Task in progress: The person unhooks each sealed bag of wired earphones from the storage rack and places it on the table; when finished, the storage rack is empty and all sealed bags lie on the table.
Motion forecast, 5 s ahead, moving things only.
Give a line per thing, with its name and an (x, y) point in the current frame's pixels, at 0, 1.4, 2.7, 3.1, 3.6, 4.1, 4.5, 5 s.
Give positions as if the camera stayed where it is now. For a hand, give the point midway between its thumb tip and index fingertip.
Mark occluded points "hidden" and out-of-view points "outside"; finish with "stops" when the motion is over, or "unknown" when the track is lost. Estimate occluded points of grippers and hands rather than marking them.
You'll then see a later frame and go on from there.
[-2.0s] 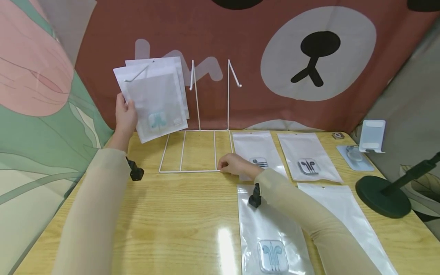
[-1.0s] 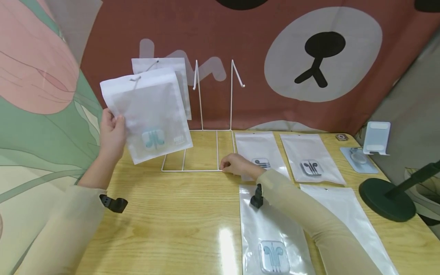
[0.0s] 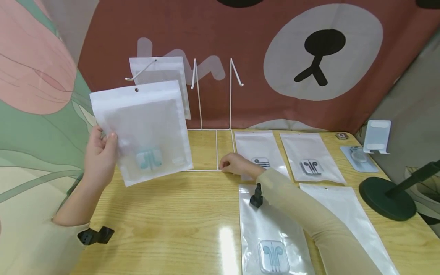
white sealed bag with light blue earphones: (144, 132) (192, 215) (199, 220) stops
left hand: (115, 127) (169, 200) (171, 205) (165, 173) (146, 114) (141, 97) (141, 94) (139, 87)

